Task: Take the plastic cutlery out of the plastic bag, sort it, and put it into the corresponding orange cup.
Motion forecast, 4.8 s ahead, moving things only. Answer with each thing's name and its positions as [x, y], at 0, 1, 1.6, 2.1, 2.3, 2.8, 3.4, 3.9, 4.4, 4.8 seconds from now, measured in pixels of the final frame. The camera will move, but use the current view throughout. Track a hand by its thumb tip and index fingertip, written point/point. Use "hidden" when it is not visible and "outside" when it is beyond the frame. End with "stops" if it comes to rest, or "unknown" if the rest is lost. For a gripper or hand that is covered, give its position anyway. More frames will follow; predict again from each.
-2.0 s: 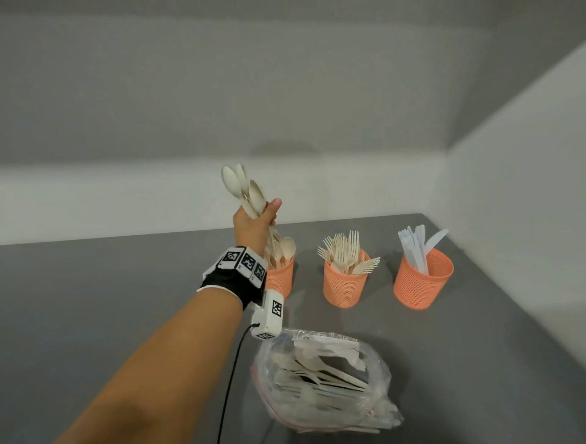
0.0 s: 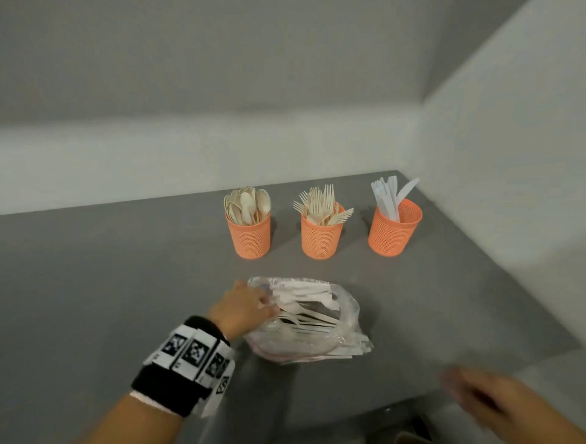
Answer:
clear plastic zip bag: hidden [309, 307] [318, 311] [311, 307] [334, 311] stops
bunch of plastic cutlery: hidden [308, 302] [319, 308] [353, 247] [362, 244] [338, 245] [323, 231] [324, 230] [318, 208] [316, 206]
pair of white plastic knives: hidden hidden hidden hidden hidden hidden [356, 223] [364, 221] [444, 157] [398, 202]

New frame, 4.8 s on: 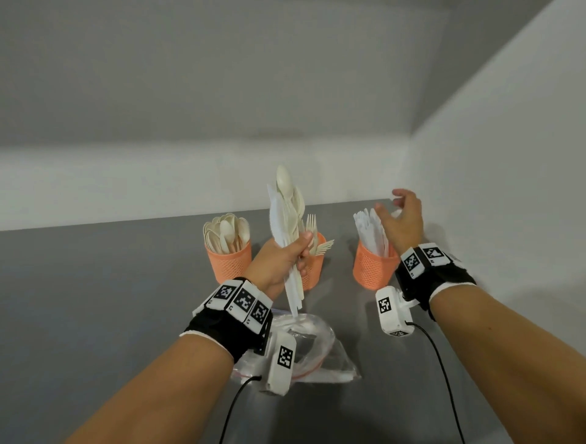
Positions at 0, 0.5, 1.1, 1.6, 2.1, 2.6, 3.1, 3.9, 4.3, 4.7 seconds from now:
bunch of plastic cutlery: [288, 238] [299, 239] [295, 232] [298, 235] [297, 232] [296, 228] [285, 238] [262, 243] [254, 243] [253, 241]
pair of white plastic knives: hidden hidden [313, 248] [358, 221] [390, 236] hidden hidden hidden hidden hidden
bunch of cream plastic forks: hidden hidden hidden hidden hidden hidden [325, 247] [300, 250] [296, 245] [285, 244]
left hand: [311, 232]/[308, 243] [313, 249]/[312, 240] [301, 231]/[315, 231] [308, 238]/[317, 239] [303, 231]/[311, 236] [307, 229]/[319, 221] [299, 248]/[305, 239] [282, 237]/[300, 251] [266, 221]/[284, 233] [268, 219]/[280, 227]
right hand: [377, 205]/[391, 193] [290, 236]/[306, 243] [307, 230]/[294, 224] [355, 197]/[349, 202] [393, 210]/[387, 209] [302, 218]/[302, 226] [303, 208]/[300, 207] [274, 221]/[276, 238] [280, 214]/[276, 214] [261, 204]/[257, 224]

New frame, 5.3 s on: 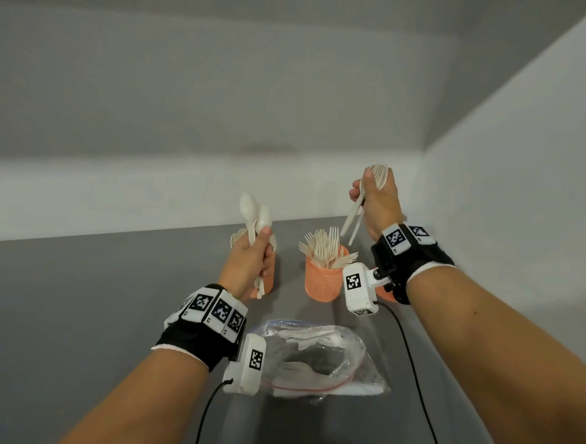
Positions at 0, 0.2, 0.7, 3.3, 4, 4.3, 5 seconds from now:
clear plastic zip bag: [316, 359] [316, 359] [316, 359] [319, 361] [298, 381] [304, 382] [311, 387]
bunch of plastic cutlery: [256, 242] [253, 240] [239, 240] hidden hidden hidden hidden
bunch of cream plastic forks: [365, 201] [358, 208] [342, 234] hidden hidden hidden hidden
handful of plastic cutlery: hidden hidden hidden hidden [303, 384] [308, 374] [328, 348]
left hand: [267, 226]/[271, 241] [258, 232]/[270, 233] [249, 239]/[258, 235] [282, 363]/[282, 362] [272, 415]/[273, 340] [273, 413]/[275, 340] [275, 412]/[275, 348]
right hand: [369, 170]/[365, 171] [359, 182]/[355, 185] [340, 204]/[335, 218] outside [319, 409]/[311, 384] [325, 386]/[315, 367] [325, 377]/[325, 364]

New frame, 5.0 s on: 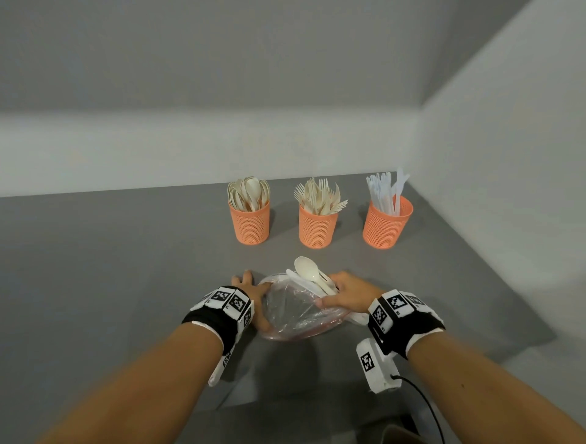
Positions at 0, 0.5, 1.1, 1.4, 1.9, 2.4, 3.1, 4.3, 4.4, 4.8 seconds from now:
clear plastic zip bag: [300, 308] [307, 297] [312, 288] [306, 282] stops
handful of plastic cutlery: [317, 281] [329, 266] [365, 241] [370, 222] [336, 203] [329, 202] [282, 222] [279, 199] [280, 192] [284, 178]
white plastic knife: hidden hidden hidden hidden [282, 337] [282, 337] [278, 343] [321, 261] [322, 259] [376, 239]
left hand: [270, 334]/[271, 287] [294, 274]/[290, 273] [291, 282]/[295, 279] [304, 274]/[300, 250] [334, 225]/[330, 208] [329, 216]/[321, 209] [288, 233]/[288, 247] [286, 190]/[297, 196] [288, 186]/[298, 191] [286, 171]/[297, 171]
right hand: [313, 304]/[314, 295] [321, 281]/[321, 275] [356, 227]/[351, 233] [363, 203]/[355, 206] [324, 200]/[318, 199] [346, 174]/[347, 176] [297, 292]/[319, 308] [313, 213]/[307, 219] [295, 224]/[292, 217] [341, 224]/[340, 239]

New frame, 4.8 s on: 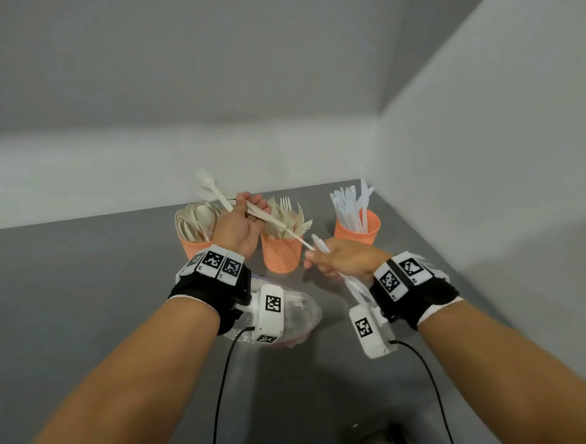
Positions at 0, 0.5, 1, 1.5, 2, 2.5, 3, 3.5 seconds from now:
handful of plastic cutlery: [238, 203] [261, 207] [268, 212] [261, 212] [229, 215] [186, 208] [174, 214] hidden
white plastic knife: [342, 272] [390, 174] [364, 204] hidden hidden hidden hidden hidden
few cream plastic forks: hidden hidden hidden hidden [254, 232] [294, 176] [283, 216] hidden
left hand: [240, 195]/[252, 195] [263, 197]/[281, 201] [279, 209]/[292, 210] [271, 206]/[287, 208] [251, 223]/[273, 239] [180, 205]/[205, 217] [168, 197]/[180, 193] unknown
right hand: [305, 251]/[306, 268] [392, 120]/[389, 147] [348, 187]/[353, 183] [273, 200]/[273, 202] [252, 198]/[244, 201] [303, 153]/[299, 136] [281, 204]/[280, 196] unknown

